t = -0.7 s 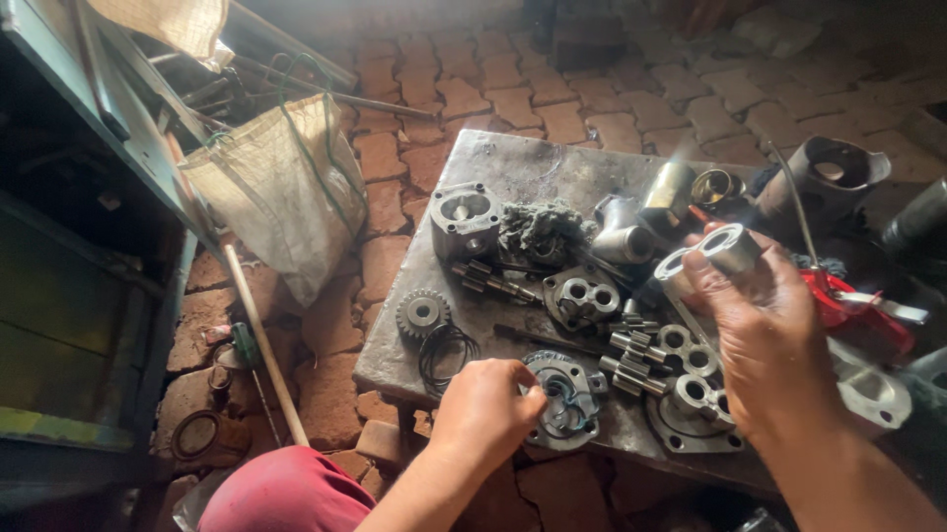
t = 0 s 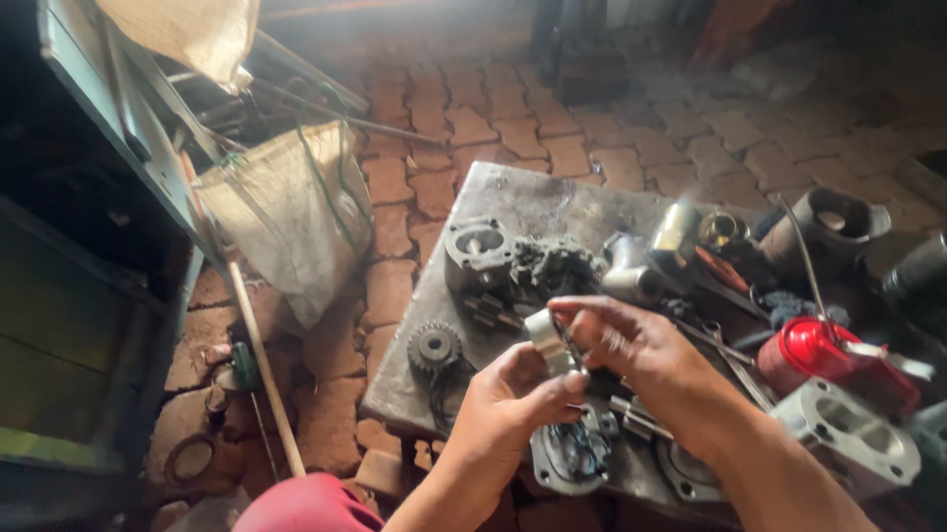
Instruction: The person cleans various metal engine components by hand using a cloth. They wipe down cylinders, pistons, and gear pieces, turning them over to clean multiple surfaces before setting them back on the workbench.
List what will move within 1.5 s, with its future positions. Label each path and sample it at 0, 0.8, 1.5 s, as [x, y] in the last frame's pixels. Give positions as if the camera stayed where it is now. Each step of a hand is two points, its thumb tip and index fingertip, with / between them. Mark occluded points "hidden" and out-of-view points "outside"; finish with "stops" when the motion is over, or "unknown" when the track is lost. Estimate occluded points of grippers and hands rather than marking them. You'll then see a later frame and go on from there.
figure-eight metal bushing block: [552, 343] [472, 330] hidden
grey-green cleaning rag: [552, 266] [503, 288] [534, 379]
left hand: [572, 378]/[574, 355] [455, 327]/[503, 345] [529, 396]/[585, 394]
right hand: [586, 328]/[563, 311] [518, 266]/[515, 227] [578, 374]/[562, 347]

